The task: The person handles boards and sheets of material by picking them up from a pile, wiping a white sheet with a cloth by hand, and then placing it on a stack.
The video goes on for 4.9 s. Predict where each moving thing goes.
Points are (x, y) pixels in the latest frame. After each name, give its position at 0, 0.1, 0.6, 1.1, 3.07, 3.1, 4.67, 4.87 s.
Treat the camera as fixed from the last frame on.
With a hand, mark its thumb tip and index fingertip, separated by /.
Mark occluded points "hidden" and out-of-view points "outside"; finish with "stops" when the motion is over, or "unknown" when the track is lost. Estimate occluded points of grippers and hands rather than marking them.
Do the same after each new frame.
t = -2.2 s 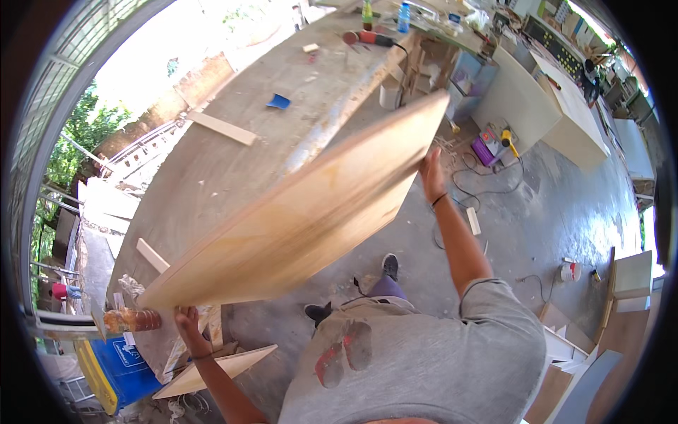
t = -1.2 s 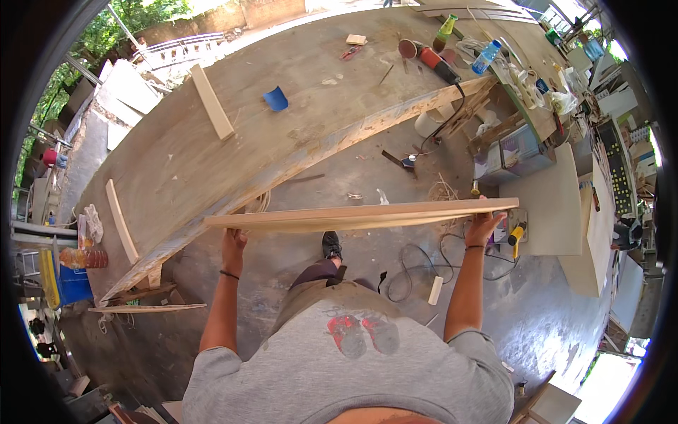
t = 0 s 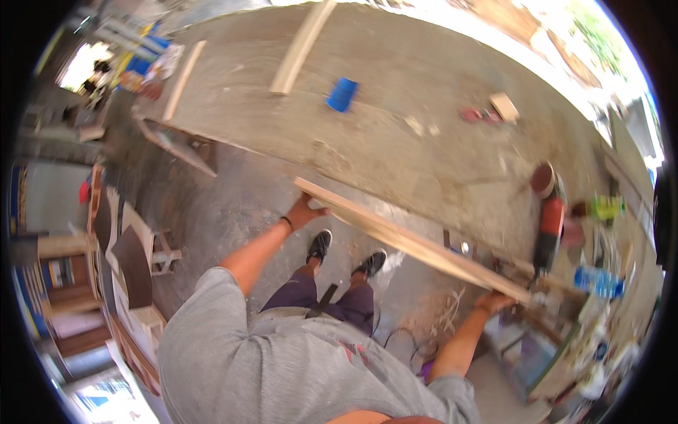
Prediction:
plywood board with darker grain streaks: (408, 242) (413, 239) (413, 237) (413, 233) (407, 246) (405, 247) (397, 214) (397, 214)
left hand: (331, 213)/(319, 190) (338, 211)/(323, 186) (345, 208)/(326, 185) (341, 212)/(322, 184) (297, 187)/(303, 187) (295, 189)/(301, 189) (279, 279)/(279, 268) (253, 304)/(263, 309)
right hand: (515, 297)/(515, 284) (520, 301)/(517, 282) (514, 292)/(512, 280) (515, 283)/(508, 268) (511, 309)/(507, 295) (510, 311)/(507, 297) (469, 284)/(477, 284) (425, 289)/(434, 284)

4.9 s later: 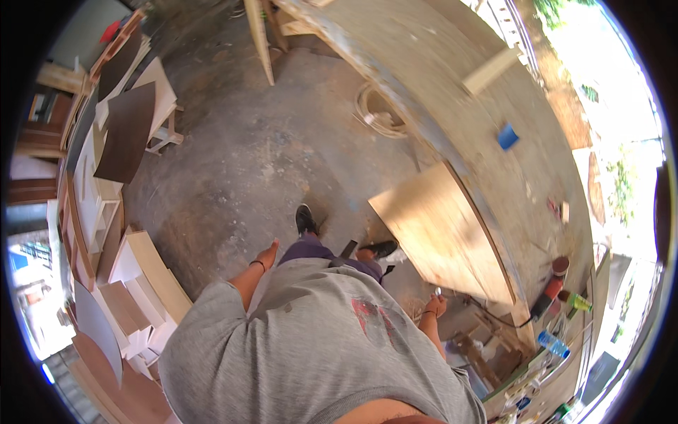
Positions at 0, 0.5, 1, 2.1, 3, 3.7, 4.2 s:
smooth pale yellow plywood board: (258, 37) (258, 37) (258, 37) (258, 37) (260, 10) outside (377, 6)
left hand: (280, 239)/(277, 247) (237, 230)/(256, 238) (226, 165)/(242, 176) (253, 59)/(272, 67) (254, 58)/(273, 67) (243, 54)/(272, 48) (236, 52)/(261, 48)
right hand: (433, 293)/(439, 293) (365, 173)/(367, 172) (326, 101)/(327, 105) outside outside outside (462, 182)/(478, 174)

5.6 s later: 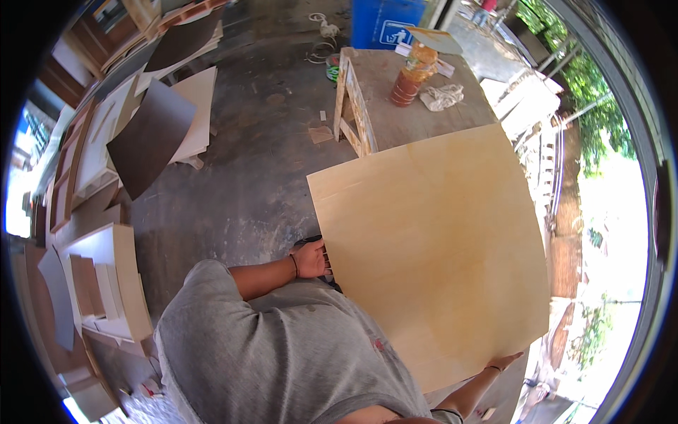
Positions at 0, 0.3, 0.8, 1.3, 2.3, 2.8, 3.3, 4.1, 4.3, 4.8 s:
smooth pale yellow plywood board: (440, 252) (430, 241) (431, 240) (440, 246) (442, 257) (449, 242) stops
left hand: (326, 238)/(342, 245) (325, 237)/(340, 243) (330, 226)/(349, 236) (348, 214)/(364, 225) (361, 223)/(374, 241) (286, 250)/(295, 258) (224, 195)/(230, 192) (126, 197)/(133, 198) (108, 224)/(115, 224) (100, 240)/(99, 237)
right hand: (521, 352)/(516, 339) (523, 327)/(517, 317) (518, 321)/(506, 312) (513, 333)/(510, 334) (421, 378)/(427, 380) (301, 278)/(311, 270) (233, 187)/(239, 178) (126, 197)/(127, 179) (103, 198)/(109, 193) (82, 213)/(94, 230)

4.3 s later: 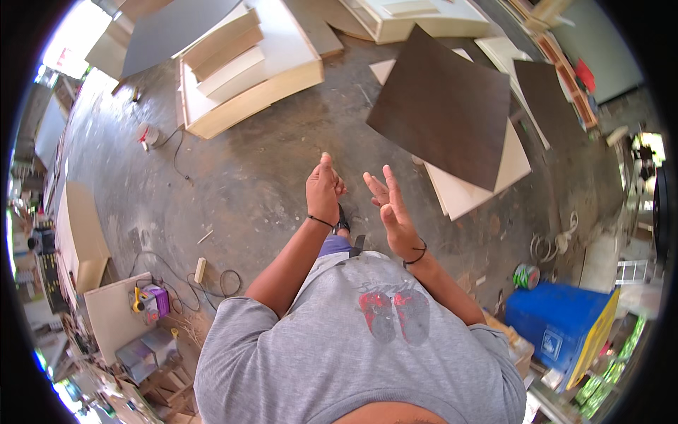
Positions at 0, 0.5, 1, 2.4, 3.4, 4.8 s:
flexible laminate sheet, dark brown on one side and white on the other: (445, 108) (445, 108) (445, 108) (445, 108) (445, 108) (428, 105)
left hand: (329, 160)/(334, 177) (296, 139)/(299, 133) (326, 75)/(325, 79) (385, 101)/(399, 107) (303, 172)/(276, 191) (414, 98)/(425, 94)
right hand: (384, 210)/(386, 168) (331, 99)/(307, 110) (362, 54)/(345, 55) (289, 177)/(296, 187) (284, 171)/(294, 199) (356, 157)/(356, 153)

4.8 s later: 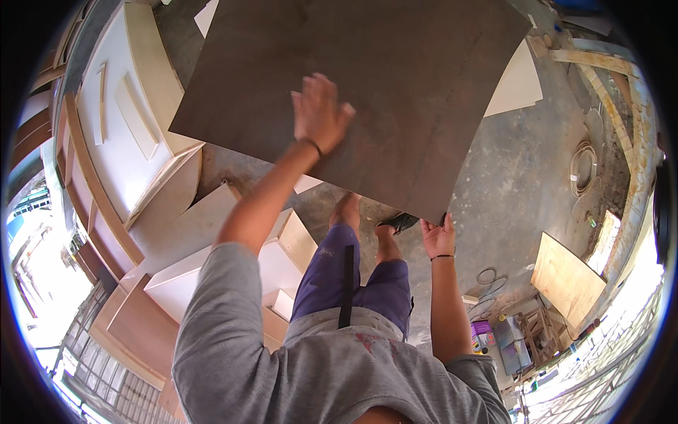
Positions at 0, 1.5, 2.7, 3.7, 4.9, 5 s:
flexible laminate sheet, dark brown on one side and white on the other: (355, 85) (355, 99) stops
left hand: (355, 121)/(337, 94) (338, 130)/(342, 119) (333, 127)/(341, 113) (334, 129)/(342, 116) (329, 121)/(330, 110) (329, 121)/(329, 110)

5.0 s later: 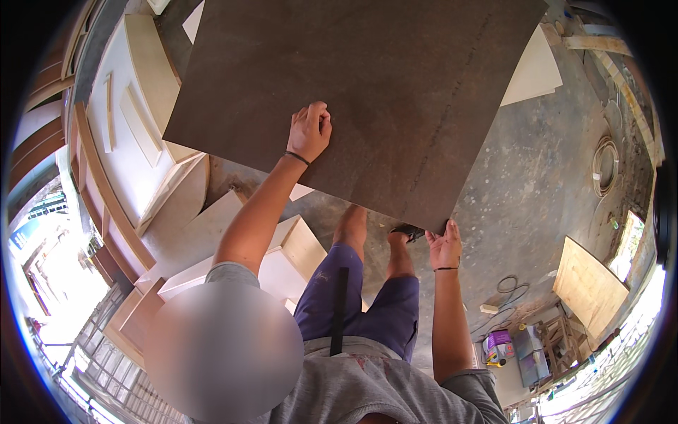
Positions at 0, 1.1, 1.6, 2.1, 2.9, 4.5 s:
flexible laminate sheet, dark brown on one side and white on the other: (353, 90) (354, 87) (351, 86) (346, 70) (356, 42) hidden
left hand: (325, 119)/(324, 107) (328, 115)/(332, 107) (293, 124)/(286, 119) (313, 276)/(314, 284) (414, 197)/(435, 180) unknown
right hand: (453, 222)/(447, 217) (452, 222)/(446, 220) (450, 222)/(445, 219) (470, 224)/(457, 213) (467, 301)/(459, 308) (581, 331)/(592, 308)

